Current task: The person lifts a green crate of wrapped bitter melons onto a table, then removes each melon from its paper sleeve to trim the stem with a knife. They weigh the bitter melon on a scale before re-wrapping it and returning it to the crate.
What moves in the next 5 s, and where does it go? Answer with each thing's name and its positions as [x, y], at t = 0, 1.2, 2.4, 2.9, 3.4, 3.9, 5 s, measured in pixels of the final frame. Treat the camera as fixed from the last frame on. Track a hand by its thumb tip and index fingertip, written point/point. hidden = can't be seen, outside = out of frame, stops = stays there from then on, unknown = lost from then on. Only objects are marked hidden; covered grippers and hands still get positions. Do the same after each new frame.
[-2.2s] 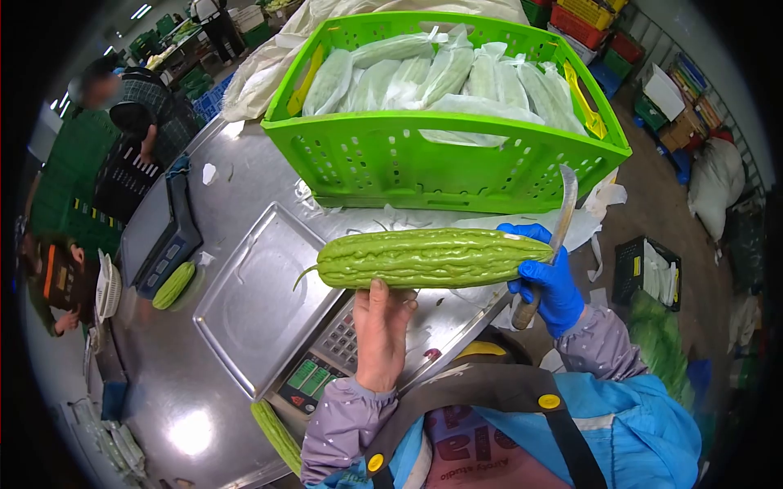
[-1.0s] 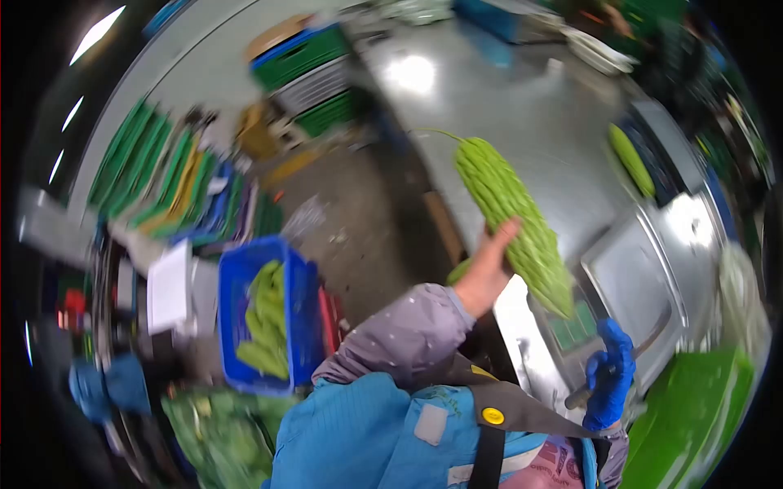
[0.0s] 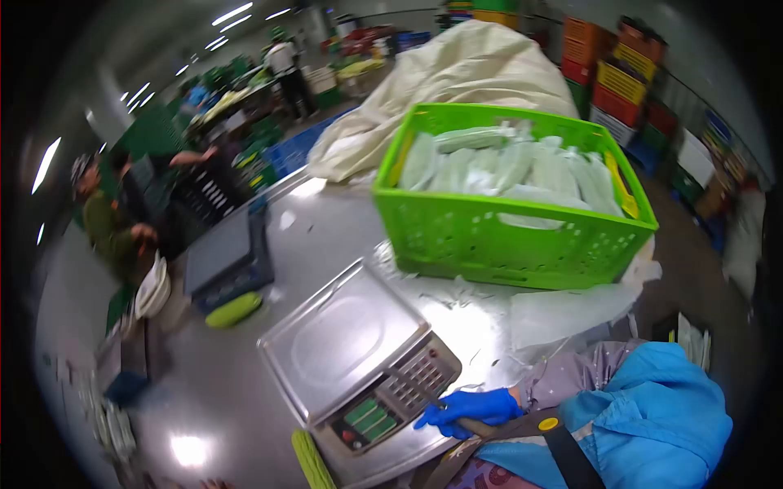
curved knife: [440, 406] [413, 187] [593, 212] [565, 260] [601, 253] hidden hidden
long bitter melon: [418, 163] [416, 167] [484, 208] [533, 274] [572, 250] [615, 237] [564, 329]
white paper sleeve: [418, 163] [416, 167] [484, 208] [533, 274] [571, 251] [615, 237] [639, 213]
white paper tie strip: hidden hidden [496, 289] [500, 377] [497, 345] [489, 382] hidden
left hand: [218, 462]/[209, 460] [420, 333]/[410, 329] [502, 233]/[505, 234] [531, 342]/[516, 305] [487, 349]/[488, 337] [488, 373]/[468, 331] [494, 393]/[522, 370]
right hand: [443, 405]/[431, 422] [426, 187]/[405, 174] [556, 236]/[546, 203] [556, 236]/[539, 233] [594, 227]/[587, 216] [650, 204]/[640, 194] [689, 44]/[668, 21]

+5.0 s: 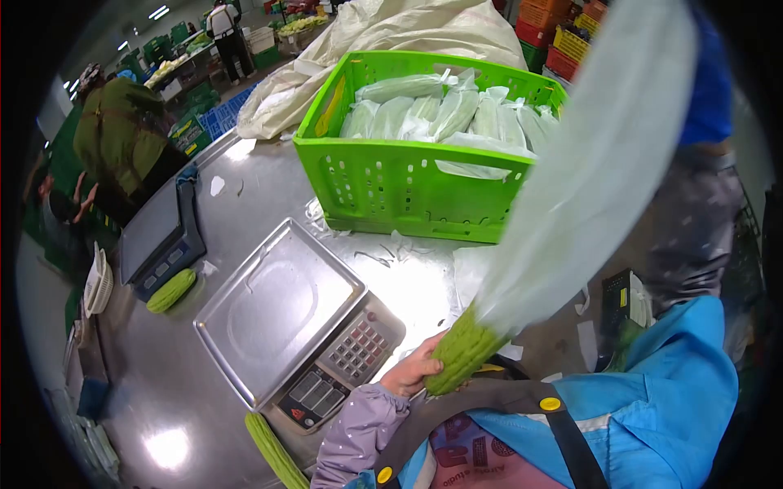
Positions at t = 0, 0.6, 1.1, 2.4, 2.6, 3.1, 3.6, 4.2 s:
curved knife: hidden hidden [557, 204] [551, 238] [534, 260] [518, 274] [497, 233] [488, 268]
long bitter melon: [508, 287] [399, 262] [428, 256] [440, 251] [423, 263] [392, 289] [436, 298] [266, 322]
white paper sleeve: [593, 171] [597, 241] hidden hidden hidden hidden hidden hidden
left hand: [438, 364]/[466, 334] [374, 314]/[432, 314] [421, 334]/[406, 303] [389, 281]/[398, 260] [364, 279]/[388, 257] [375, 293]/[383, 275] [442, 338]/[408, 294] [253, 317]/[224, 285]

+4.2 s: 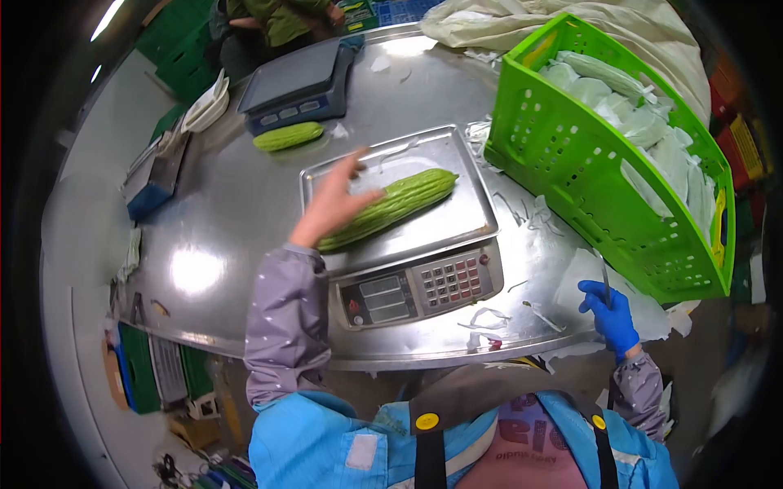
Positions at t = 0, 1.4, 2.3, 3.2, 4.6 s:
curved knife: [607, 287] [592, 262] hidden [724, 126] [713, 269]
long bitter melon: [389, 208] [259, 197] [282, 152] stops
tapered bitter melon: [602, 73] [602, 73] [597, 70] [694, 92] [708, 229]
white paper sleeve: [602, 73] [602, 73] [598, 69] [702, 91] [715, 230]
left hand: [379, 196]/[364, 151] [253, 191]/[257, 183] [305, 172]/[300, 163] [478, 204]/[470, 184] [617, 275]/[609, 296]
right hand: [590, 298]/[584, 287] [584, 279]/[564, 265] [612, 84]/[610, 66] [714, 104]/[691, 99] [718, 247]/[706, 238]

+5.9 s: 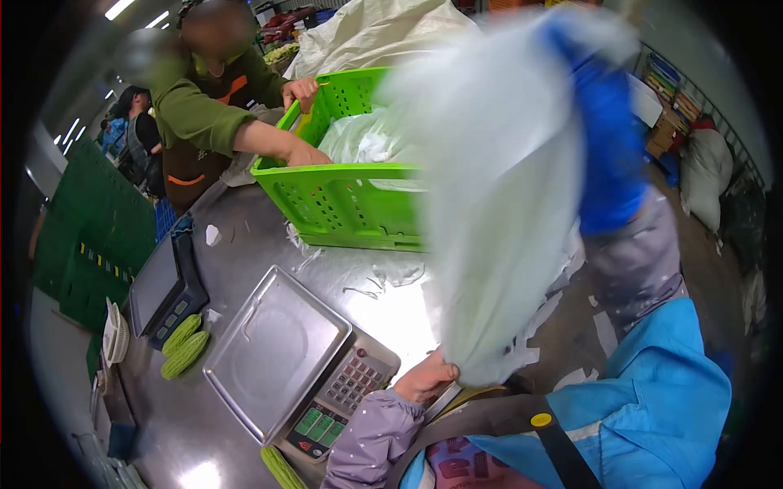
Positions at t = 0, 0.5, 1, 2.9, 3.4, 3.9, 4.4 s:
curved knife: hidden hidden [496, 250] [435, 134] [385, 140] [375, 50] [405, 113]
tapered bitter melon: [489, 287] [382, 293] [408, 280] hidden hidden hidden hidden
white paper sleeve: [495, 196] [625, 214] [525, 353] hidden hidden hidden hidden
plump bitter melon: [411, 120] [411, 120] [411, 120] [411, 120] [402, 105] [370, 63] [379, 185]
white paper sleeve: [411, 120] [411, 120] [411, 120] [411, 120] [402, 105] [370, 63] [379, 185]
left hand: [453, 366]/[474, 333] [376, 323]/[424, 310] [437, 341]/[395, 306] [214, 428]/[204, 420] [262, 381]/[251, 377] [270, 373]/[261, 366] [332, 298]/[317, 268]
right hand: [591, 97]/[557, 72] [664, 122]/[666, 101] [482, 289]/[471, 259] [406, 151]/[394, 140] [404, 138]/[377, 124] [378, 84]/[373, 58] [396, 170]/[385, 163]

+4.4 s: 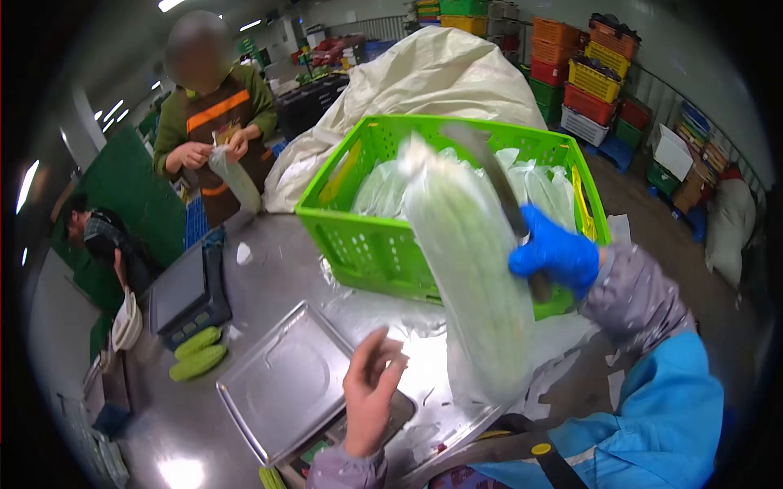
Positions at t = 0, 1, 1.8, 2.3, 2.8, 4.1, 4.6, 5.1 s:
curved knife: [508, 202] [528, 340] [554, 290] hidden hidden [489, 376] [530, 296] [429, 404]
plump bitter melon: [471, 269] [529, 393] [461, 370] [495, 376] [418, 368] [357, 347] [363, 370] [304, 381]
white paper sleeve: [471, 269] [529, 393] [463, 350] [514, 326] [594, 253] [553, 336] hidden hidden
white paper tie strip: [414, 156] [325, 308] hidden hidden hidden hidden hidden hidden
left hand: [399, 365]/[384, 331] [281, 316]/[288, 313] [465, 406]/[455, 375] [444, 441]/[472, 407] [399, 398]/[447, 388] [377, 360]/[386, 337] [364, 378]/[376, 355] [304, 381]/[316, 364]
right hand: [497, 264]/[477, 246] [527, 370]/[492, 370] [528, 305]/[515, 295] [594, 167]/[556, 137] [691, 175]/[677, 156] [498, 382]/[483, 364] [515, 300]/[507, 283] [422, 401]/[401, 388]

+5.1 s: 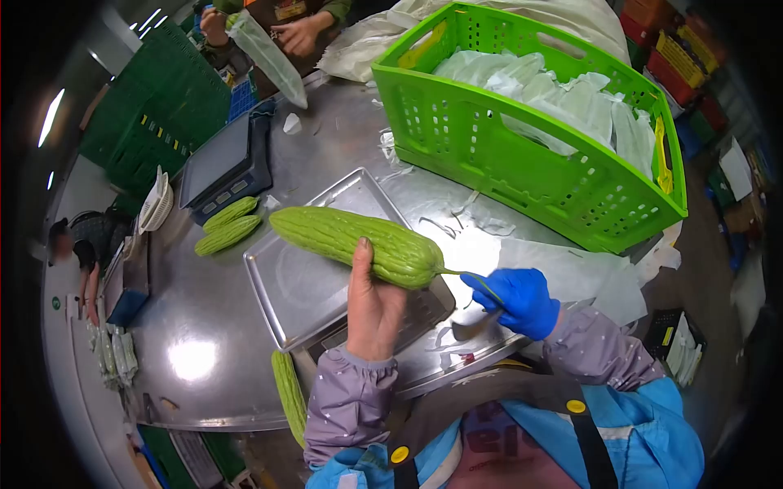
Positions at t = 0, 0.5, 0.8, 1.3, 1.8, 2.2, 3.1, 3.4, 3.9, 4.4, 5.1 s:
curved knife: [492, 300] [549, 228] [555, 265] [537, 267] [522, 278] [518, 273] [605, 151] [619, 124] [651, 80] [635, 137] [563, 272]
plump bitter melon: [358, 244] [363, 246] [339, 238] [319, 275] [323, 267] [243, 245] [228, 249] [223, 251] [216, 263] stops
bitter melon in paper sleeve: hidden hidden hidden hidden hidden hidden [631, 174] [628, 166] [647, 132] [594, 179] [520, 274]
left hand: [360, 243]/[376, 228] [376, 254]/[380, 239] [321, 286]/[298, 245] [281, 281]/[249, 246] [323, 285]/[298, 240] [253, 268]/[231, 248] unknown
right hand: [483, 295]/[469, 273] [542, 236]/[534, 215] [542, 268]/[534, 253] [522, 281]/[510, 270] [509, 290]/[496, 279] [507, 286]/[497, 276] unknown

